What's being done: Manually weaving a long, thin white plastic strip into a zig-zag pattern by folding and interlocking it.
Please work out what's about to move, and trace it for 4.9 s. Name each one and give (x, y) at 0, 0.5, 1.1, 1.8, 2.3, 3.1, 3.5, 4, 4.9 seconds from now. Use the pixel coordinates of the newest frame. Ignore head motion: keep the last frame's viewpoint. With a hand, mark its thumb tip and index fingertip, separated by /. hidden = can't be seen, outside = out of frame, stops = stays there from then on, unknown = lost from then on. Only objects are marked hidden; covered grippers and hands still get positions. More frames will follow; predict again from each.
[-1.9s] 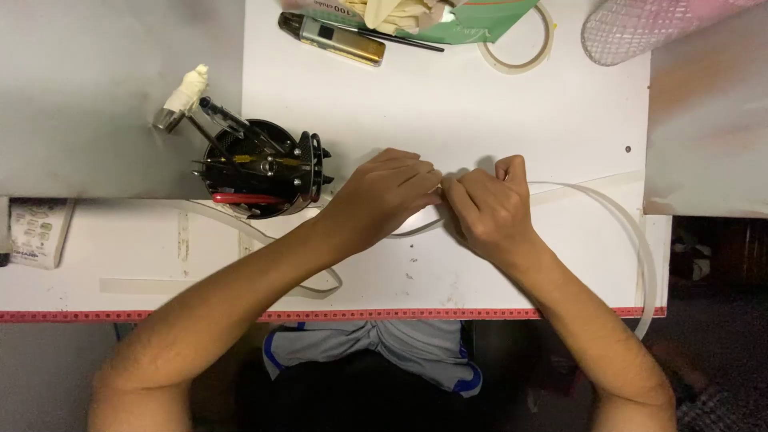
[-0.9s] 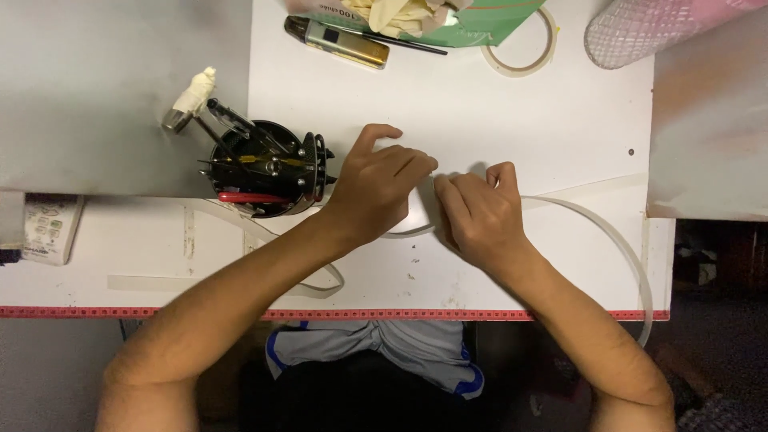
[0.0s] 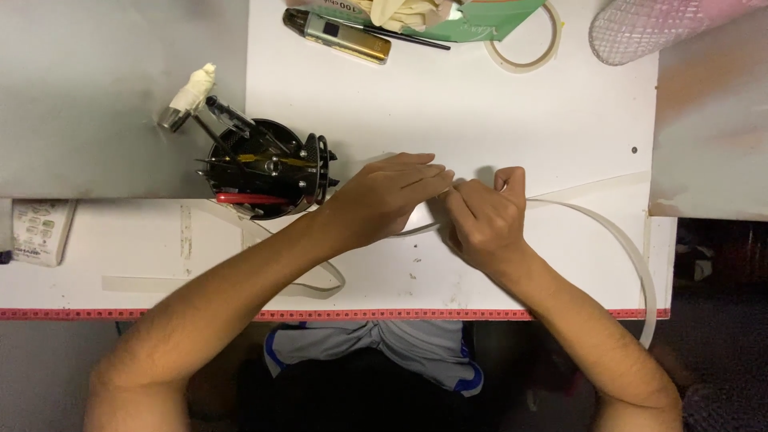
left hand: (426, 188)/(449, 184) (427, 187)/(451, 184) (433, 198)/(451, 189) (426, 199)/(441, 199) (428, 198)/(439, 199) (441, 189)/(434, 195) (435, 183)/(437, 187) (430, 191)/(445, 191) (433, 190)/(437, 186)
right hand: (457, 189)/(452, 204) (456, 178)/(450, 192) (457, 172)/(451, 188) (455, 183)/(447, 195) (459, 193)/(446, 195) (454, 185)/(442, 181) (469, 186)/(445, 190) (461, 173)/(455, 191) (458, 178)/(446, 162)

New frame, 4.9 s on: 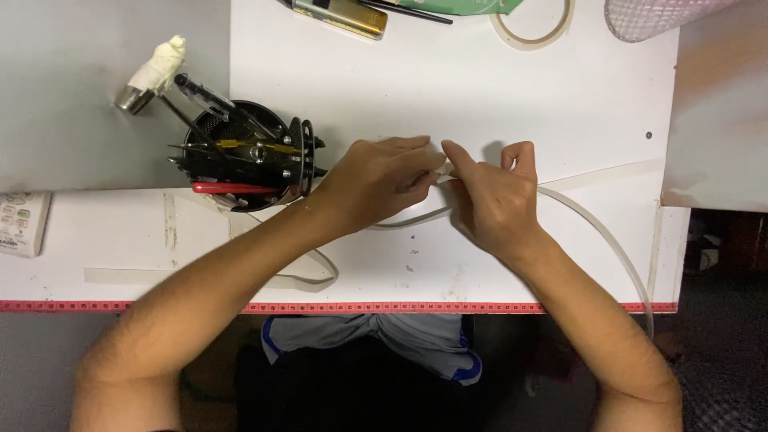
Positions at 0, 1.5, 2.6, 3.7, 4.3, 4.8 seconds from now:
long thin white plastic strip: (443, 172) (446, 182) (456, 188) (451, 199) (458, 182) (474, 140)
left hand: (432, 178)/(437, 173) (441, 182)/(442, 185) (424, 194)/(449, 192) (448, 207)/(455, 202) (447, 188)/(471, 172) (417, 124)/(428, 105)
right hand: (459, 166)/(447, 148) (446, 175)/(446, 188) (440, 182)/(452, 179) (448, 185)/(441, 180) (455, 177)/(457, 140) (476, 154)/(486, 129)

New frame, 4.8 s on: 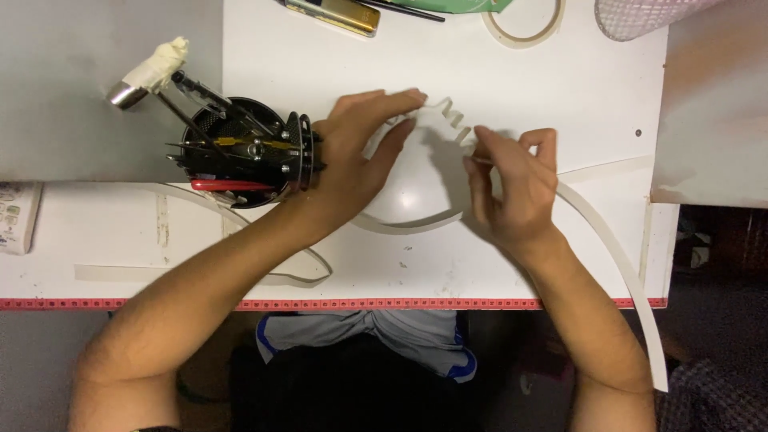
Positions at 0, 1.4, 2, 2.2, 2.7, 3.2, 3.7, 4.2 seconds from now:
long thin white plastic strip: (466, 138) (449, 129) (453, 151) (459, 160) (465, 168) (455, 173) (459, 180) (455, 181)
left hand: (410, 122)/(421, 103) (428, 140)/(427, 90) (441, 165)/(451, 138) (440, 175)/(454, 152) (437, 175)/(464, 153) (444, 189)/(458, 173) (444, 193)/(457, 190) (435, 177)/(451, 180)
right hand: (468, 152)/(478, 127) (460, 152)/(455, 154) (468, 157)/(473, 121) (478, 154)/(492, 116) (487, 156)/(494, 138) (470, 172)/(466, 163) (473, 180)/(460, 178) (464, 185)/(456, 205)

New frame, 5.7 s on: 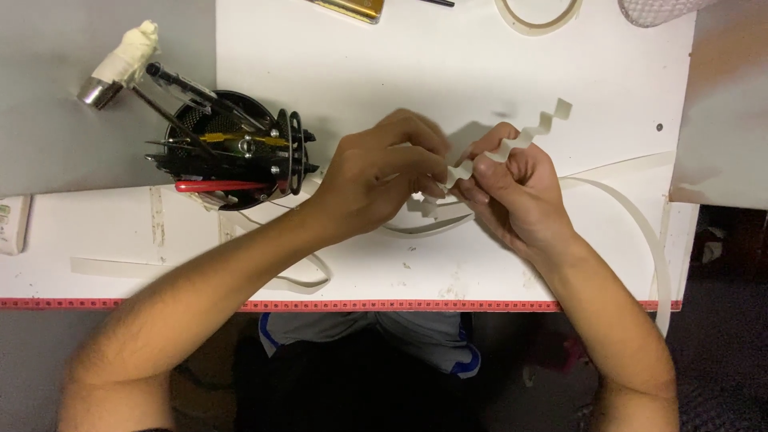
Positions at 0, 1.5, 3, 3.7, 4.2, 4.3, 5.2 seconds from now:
long thin white plastic strip: (454, 178) (450, 179) (448, 179) (443, 172) (451, 179) (451, 179) (453, 195)
left hand: (447, 176)/(446, 184) (447, 177)/(456, 173) (448, 178)/(458, 172) (443, 170)/(457, 159) (447, 171)/(460, 168) (446, 172)/(456, 167) (450, 196)/(451, 191)
right hand: (476, 162)/(470, 156) (461, 162)/(458, 156) (453, 185)/(442, 170) (471, 154)/(454, 145) (460, 166)/(452, 157) (459, 167)/(451, 157) (449, 204)/(442, 192)

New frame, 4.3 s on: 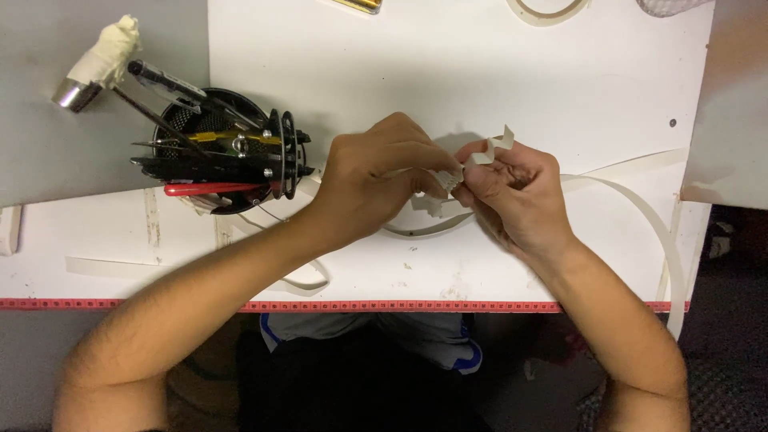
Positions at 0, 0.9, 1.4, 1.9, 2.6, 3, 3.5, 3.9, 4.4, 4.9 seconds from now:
long thin white plastic strip: (454, 180) (455, 197) (452, 201) (449, 204) (450, 189) (452, 197) (451, 205) (445, 210) (445, 206) (447, 203)
left hand: (449, 174)/(459, 170) (452, 198)/(453, 193) (447, 182)/(464, 195) (439, 174)/(451, 202) (434, 159)/(456, 182) (448, 170)/(463, 189) (448, 179)/(481, 189) (454, 188)/(469, 194) (452, 175)/(467, 191) (452, 176)/(464, 194)
right hand: (462, 167)/(454, 156) (451, 205)/(444, 192) (457, 208)/(452, 205) (453, 213)/(449, 223) (466, 181)/(439, 161) (461, 196)/(432, 183) (464, 207)/(431, 194) (449, 213)/(438, 208) (451, 206)/(436, 202) (449, 199)/(439, 202)

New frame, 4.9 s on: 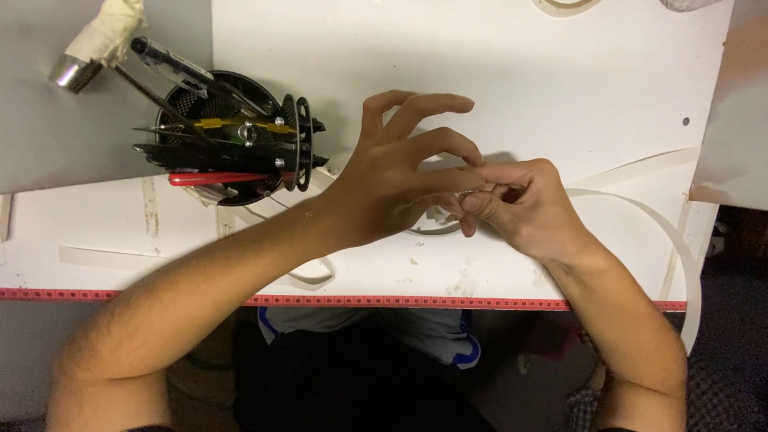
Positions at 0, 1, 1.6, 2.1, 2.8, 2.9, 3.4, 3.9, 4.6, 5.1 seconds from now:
long thin white plastic strip: (458, 199) (468, 206) (511, 169) (525, 169) (491, 193) (490, 197) (485, 206) (477, 211) (467, 199) (468, 205)
left hand: (464, 171)/(479, 190) (439, 176)/(455, 210) (477, 194)/(498, 145) (471, 168)/(502, 184) (478, 195)/(473, 213) (479, 193)/(464, 215) (449, 203)/(436, 229) (471, 229)/(447, 231) (479, 187)/(475, 208) (470, 187)/(474, 209)
right hand: (460, 195)/(449, 198) (448, 215)/(447, 232) (524, 174)/(502, 155) (536, 180)/(505, 163) (486, 207)/(471, 183) (483, 211)/(463, 184) (488, 220)/(454, 201) (476, 230)/(445, 198) (468, 208)/(455, 217) (458, 216)/(452, 243)

